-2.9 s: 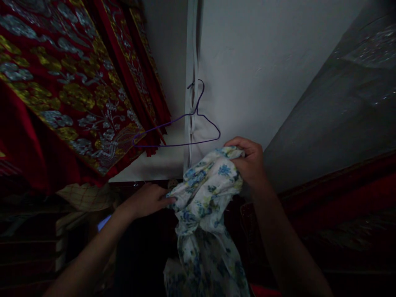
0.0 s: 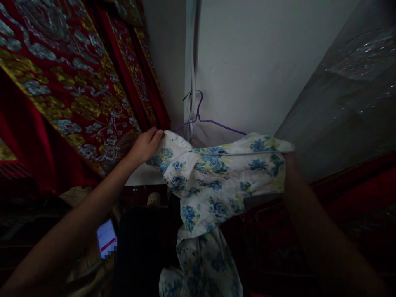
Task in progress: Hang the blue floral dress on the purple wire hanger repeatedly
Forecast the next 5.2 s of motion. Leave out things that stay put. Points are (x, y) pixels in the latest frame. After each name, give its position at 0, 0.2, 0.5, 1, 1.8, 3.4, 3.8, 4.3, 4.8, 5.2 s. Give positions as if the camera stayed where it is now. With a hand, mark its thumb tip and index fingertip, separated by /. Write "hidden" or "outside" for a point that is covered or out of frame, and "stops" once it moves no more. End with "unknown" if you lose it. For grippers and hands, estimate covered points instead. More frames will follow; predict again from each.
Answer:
blue floral dress: (204, 194) (200, 190) (197, 189) (206, 200) (181, 229) (205, 214) (194, 234) (191, 237) (195, 238) (201, 207)
purple wire hanger: (201, 130) (198, 128) (198, 129) (213, 122) (143, 182) (191, 136) stops
left hand: (165, 131)/(163, 138) (175, 132)/(176, 132) (159, 139)/(155, 149) (172, 132)/(180, 131) (151, 173)/(143, 168) (193, 198)/(191, 201) (192, 205)/(186, 189) (186, 207)/(175, 190) (189, 208)/(185, 198) (191, 208)/(195, 209)

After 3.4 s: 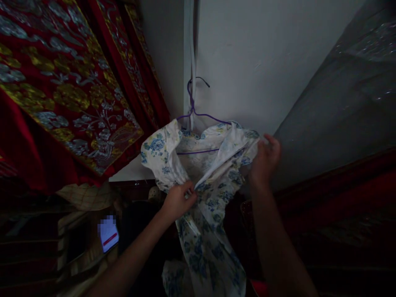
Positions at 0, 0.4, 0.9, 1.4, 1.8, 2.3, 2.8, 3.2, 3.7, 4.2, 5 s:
blue floral dress: (205, 210) (194, 231) (192, 234) (196, 235) (201, 204) (195, 199) (181, 205) (195, 220) (204, 243) (207, 221) (194, 214)
left hand: (193, 194)/(192, 197) (193, 201)/(185, 185) (186, 204)/(175, 186) (189, 205)/(185, 195) (191, 204)/(196, 205) (193, 141)/(197, 135) (120, 160)/(125, 164) (168, 190)/(167, 192) (205, 205)/(211, 209) unknown
right hand: (264, 144)/(266, 143) (197, 198)/(196, 205) (187, 201)/(190, 207) (191, 204)/(193, 215) (206, 141)/(204, 151) (197, 136)/(194, 147) (189, 186)/(189, 195) (196, 207)/(200, 218) (213, 189)/(198, 193) (221, 185)/(224, 188) (215, 152)/(214, 154)

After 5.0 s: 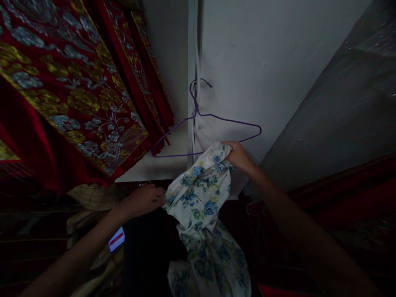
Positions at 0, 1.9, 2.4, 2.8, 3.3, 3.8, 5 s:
blue floral dress: (201, 214) (205, 200) (203, 193) (204, 191) (208, 180) (195, 224) (176, 217)
purple wire hanger: (201, 132) (201, 132) (195, 123) (194, 117) (192, 107) hidden (156, 162)
left hand: (164, 201)/(161, 204) (156, 140)/(155, 128) (160, 171)/(163, 169) (166, 185)/(170, 186) (158, 140)/(154, 133) unknown
right hand: (221, 152)/(220, 154) (271, 145)/(275, 141) unknown

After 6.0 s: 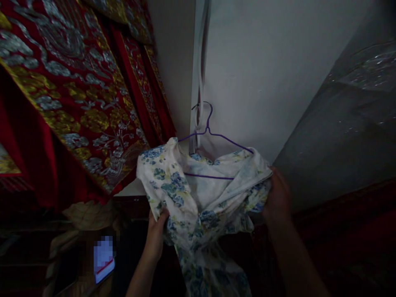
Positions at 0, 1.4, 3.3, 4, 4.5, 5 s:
blue floral dress: (201, 224) (205, 259) (197, 242) (205, 247) (201, 244) (200, 241)
left hand: (168, 209)/(163, 203) (200, 226)/(201, 218) (155, 208)/(154, 207) (174, 219)/(182, 209) (172, 231)/(169, 232) (180, 220)/(179, 223)
right hand: (269, 169)/(265, 169) (197, 216)/(196, 235) (194, 231)/(199, 251) (171, 250)/(167, 236) (229, 176)/(234, 174) unknown

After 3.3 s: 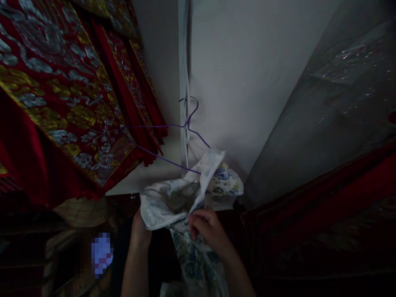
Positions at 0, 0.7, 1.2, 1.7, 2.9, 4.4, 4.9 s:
blue floral dress: (189, 227) (194, 229) (191, 227) (191, 224) (190, 218) hidden (195, 192)
purple wire hanger: (181, 142) (181, 142) (181, 142) (181, 142) (181, 142) hidden (196, 126)
left hand: (149, 200)/(148, 200) (166, 207)/(174, 199) (166, 219)/(163, 221) (172, 208)/(172, 211) (138, 180)/(149, 176) unknown
right hand: (184, 216)/(190, 233) (164, 233)/(160, 223) (215, 165)/(220, 163) unknown

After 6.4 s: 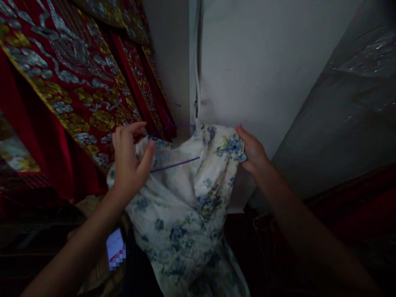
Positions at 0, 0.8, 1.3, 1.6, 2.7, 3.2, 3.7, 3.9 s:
blue floral dress: (183, 219) (208, 219) (199, 234) (197, 202) (206, 211) (202, 223) (197, 266) (209, 253)
purple wire hanger: (167, 147) (196, 139) stops
left hand: (153, 144)/(147, 127) (202, 208)/(209, 210) (203, 189)/(189, 183) (194, 132)/(177, 127) (206, 154)/(189, 136) (155, 147)/(162, 144) (204, 214)/(201, 195) (206, 221)/(212, 202)
right hand: (234, 123)/(227, 134) (264, 177)/(268, 173) (199, 207)/(199, 212) (198, 208)/(207, 221) (318, 155)/(318, 158) (227, 193)/(228, 185) unknown

